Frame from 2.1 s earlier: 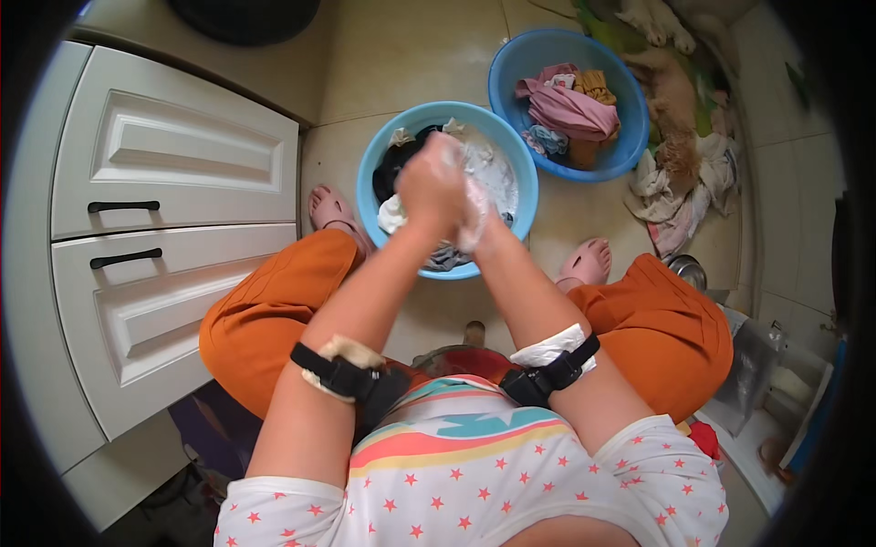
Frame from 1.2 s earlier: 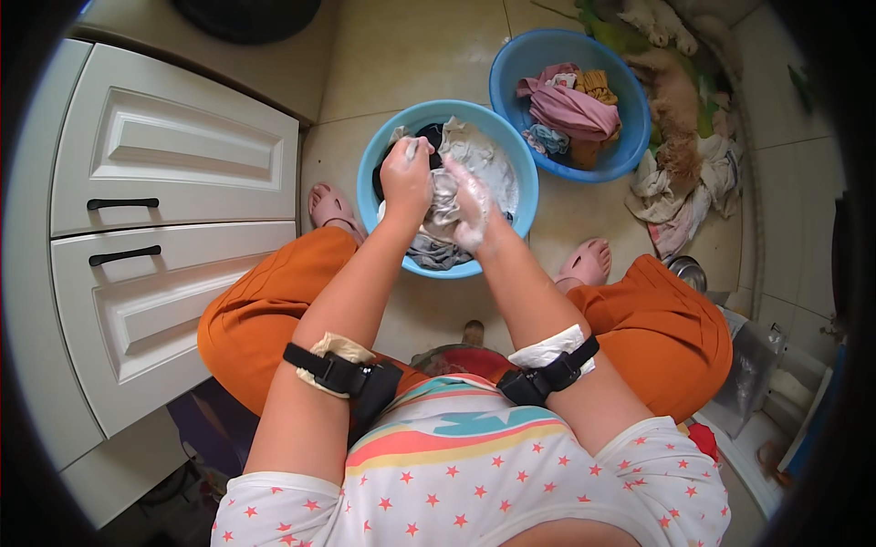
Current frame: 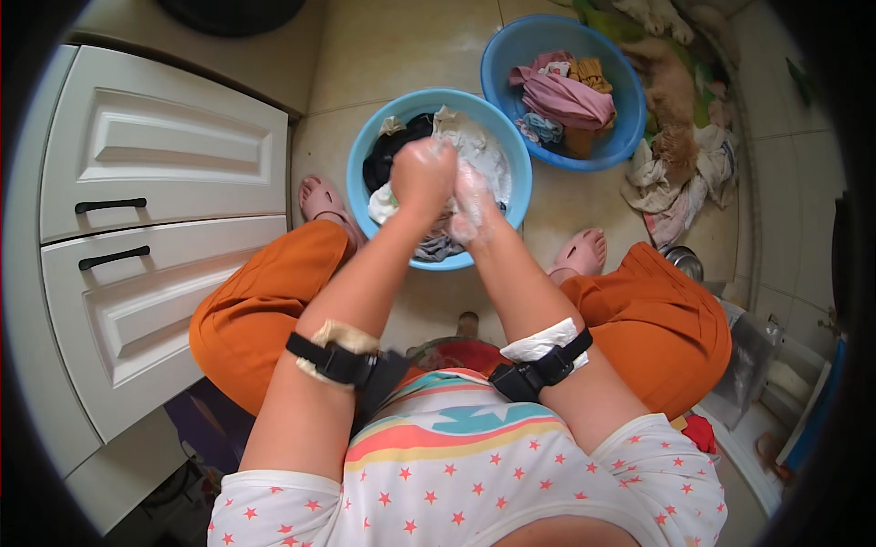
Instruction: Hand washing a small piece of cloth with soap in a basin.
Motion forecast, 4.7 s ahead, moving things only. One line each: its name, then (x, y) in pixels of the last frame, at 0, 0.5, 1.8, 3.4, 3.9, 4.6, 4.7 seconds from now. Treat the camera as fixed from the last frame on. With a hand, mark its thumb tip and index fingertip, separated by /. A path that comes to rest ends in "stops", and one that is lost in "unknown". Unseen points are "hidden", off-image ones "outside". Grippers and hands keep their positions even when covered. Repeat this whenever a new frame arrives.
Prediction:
small white striped sock: (449, 202) (454, 203) (409, 169) (482, 162) (458, 168) (434, 158) (439, 163)
left hand: (452, 146)/(449, 162) (457, 147)/(446, 156) (347, 114)/(369, 128) (486, 160)/(490, 151) (425, 118)/(450, 125) (370, 123)/(395, 124) (391, 134)/(397, 133)
right hand: (462, 148)/(436, 159) (451, 157)/(426, 158) (443, 163)/(439, 159) (483, 149)/(456, 148) (472, 139)/(459, 137) (479, 140)/(467, 143) (475, 136)/(466, 137)

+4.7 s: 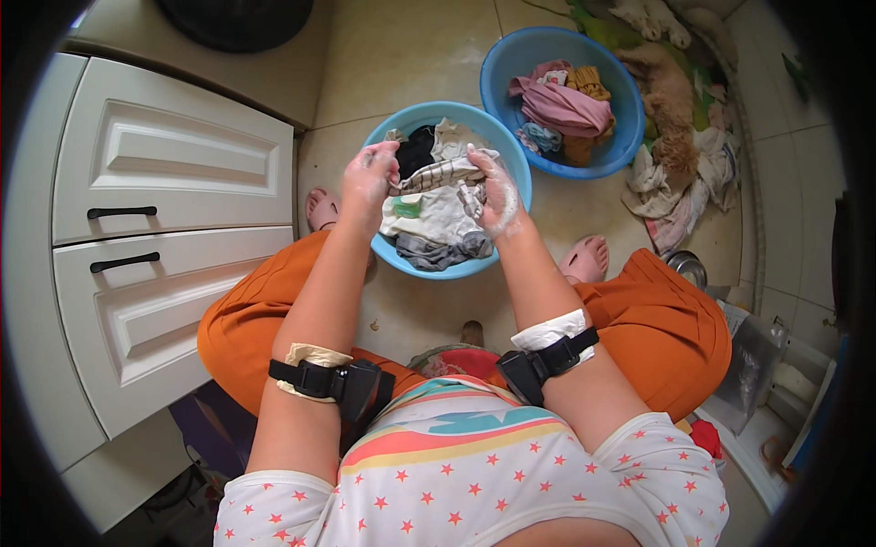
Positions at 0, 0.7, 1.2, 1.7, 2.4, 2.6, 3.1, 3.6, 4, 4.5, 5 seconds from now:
small white striped sock: (438, 174) (446, 165) (441, 182) (450, 171) (447, 211) (455, 206) (476, 193) (440, 209) (434, 198) (416, 153) (420, 175)
left hand: (390, 147)/(397, 145) (412, 161)/(416, 165) (425, 146)/(431, 148) (403, 177)/(399, 186) (457, 150)/(451, 172) (488, 175)/(477, 192) (458, 161)/(454, 180) (448, 158)/(442, 181) (418, 148)/(425, 166) (411, 149)/(416, 146) (399, 160)/(410, 161)
right hand: (473, 146)/(464, 147) (476, 172)/(451, 136) (464, 152)/(431, 167) (498, 132)/(478, 143) (460, 157)/(437, 167) (471, 156)/(443, 170) (459, 153)/(436, 159) (454, 163)/(428, 171) (449, 163)/(428, 169) (457, 154)/(453, 147) (441, 181)/(438, 179)

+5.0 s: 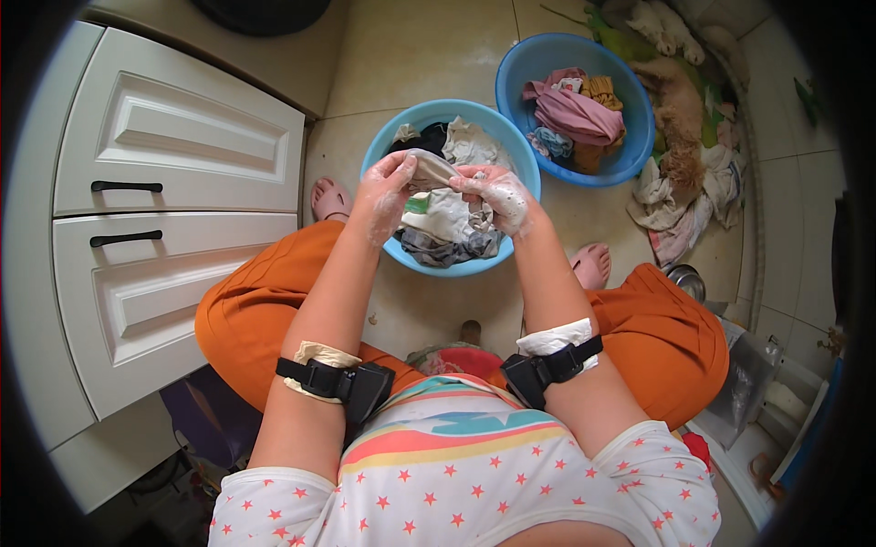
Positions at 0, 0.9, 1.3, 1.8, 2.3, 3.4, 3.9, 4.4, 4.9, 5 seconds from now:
small white striped sock: (431, 171) (491, 187) (460, 199) (452, 200) (444, 201) (461, 189) (402, 139) (463, 169) (476, 176) (474, 173)
left hand: (412, 155)/(422, 156) (484, 147)/(469, 170) (483, 144)/(468, 172) (501, 165)/(502, 171) (431, 136)/(439, 144) (456, 182)/(454, 171) (375, 128)/(387, 124) (429, 175)/(415, 177) (456, 185)/(464, 170) (454, 178)/(459, 170)
right hand: (453, 178)/(449, 177) (470, 160)/(447, 155) (478, 166)/(464, 172) (456, 193)/(444, 190) (451, 166)/(435, 174) (465, 160)/(468, 146) (474, 193)/(470, 199) (486, 152)/(467, 148) (485, 143)/(481, 145) (485, 143)/(477, 147)

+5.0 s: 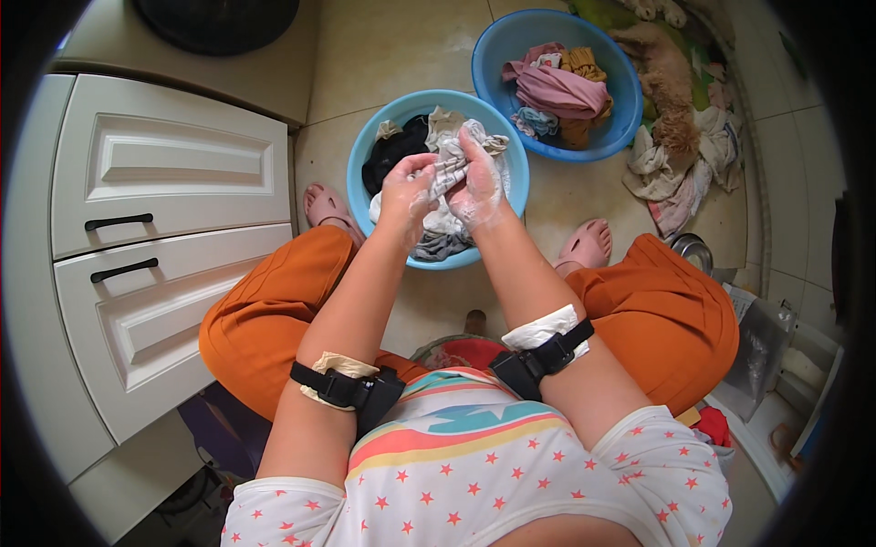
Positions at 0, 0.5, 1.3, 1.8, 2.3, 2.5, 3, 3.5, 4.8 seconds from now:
small white striped sock: (456, 161) (415, 150) (414, 170) (423, 166) (422, 168) (424, 176) (455, 177) (476, 186) (470, 173)
left hand: (436, 170)/(441, 161) (380, 134)/(387, 126) (374, 155)/(383, 144) (356, 169)/(363, 157) (356, 167)/(362, 154) (362, 164)/(368, 149) (431, 145)/(439, 136) (486, 182)/(471, 180) (465, 158)/(471, 131)
right hand: (463, 130)/(456, 135) (457, 157)/(454, 161) (450, 162)/(453, 171) (487, 133)/(478, 134) (484, 126)/(472, 132) (474, 140)/(470, 144) (469, 155)/(442, 158) (493, 145)/(470, 149) (467, 148)/(441, 131)

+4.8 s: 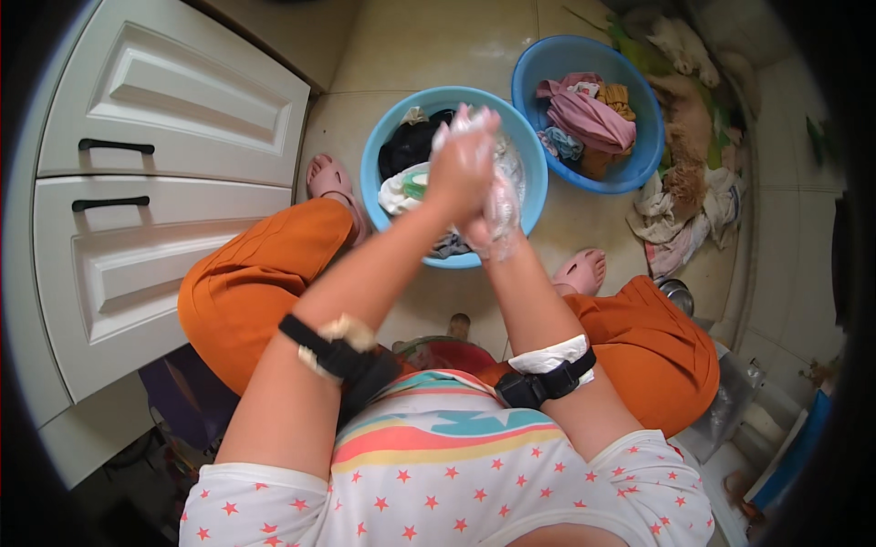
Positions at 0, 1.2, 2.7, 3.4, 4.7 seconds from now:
small white striped sock: (489, 178) (458, 178) (436, 163) (441, 169) (450, 139)
left hand: (486, 162)/(497, 136) (462, 156)/(475, 132) (432, 143)/(451, 118) (463, 157)/(486, 124) (450, 156)/(463, 121)
right hand: (494, 152)/(468, 130) (472, 154)/(442, 134) (456, 142)/(435, 125) (465, 141)/(426, 120) (475, 135)/(460, 116)

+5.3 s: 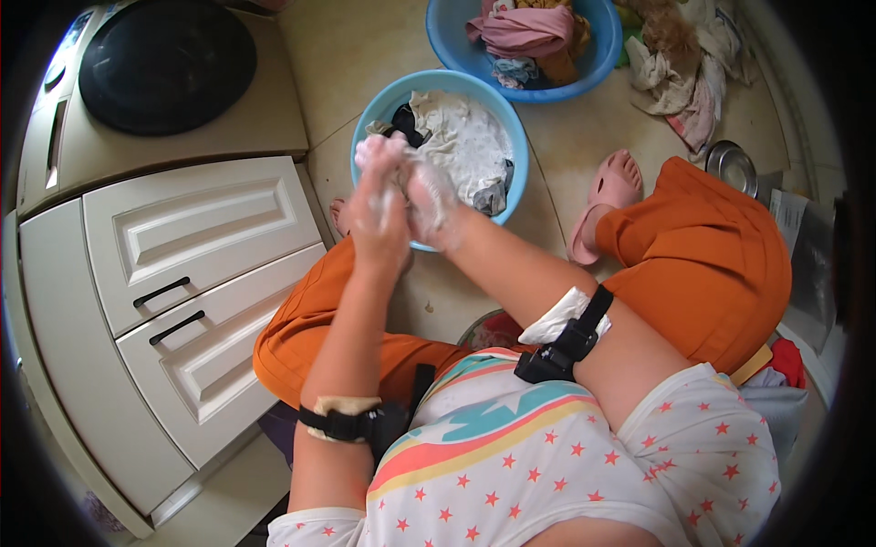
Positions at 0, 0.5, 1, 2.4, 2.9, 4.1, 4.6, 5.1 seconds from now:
small white striped sock: (404, 181) (435, 202) (393, 170) (353, 181) (392, 164) (413, 163) (471, 158) (465, 110)
left hand: (388, 185)/(393, 142) (394, 169)/(412, 131) (387, 159)/(399, 124) (326, 187)/(321, 165) (398, 148)/(399, 163) (390, 142)/(393, 122) (451, 152)/(453, 125) (446, 116)/(448, 95)
right hand: (388, 146)/(363, 143) (408, 154)/(379, 147) (374, 187)/(356, 155) (373, 176)/(358, 168) (401, 163)/(392, 173) (407, 141)/(384, 135) (454, 127)/(421, 118) (447, 110)/(438, 101)

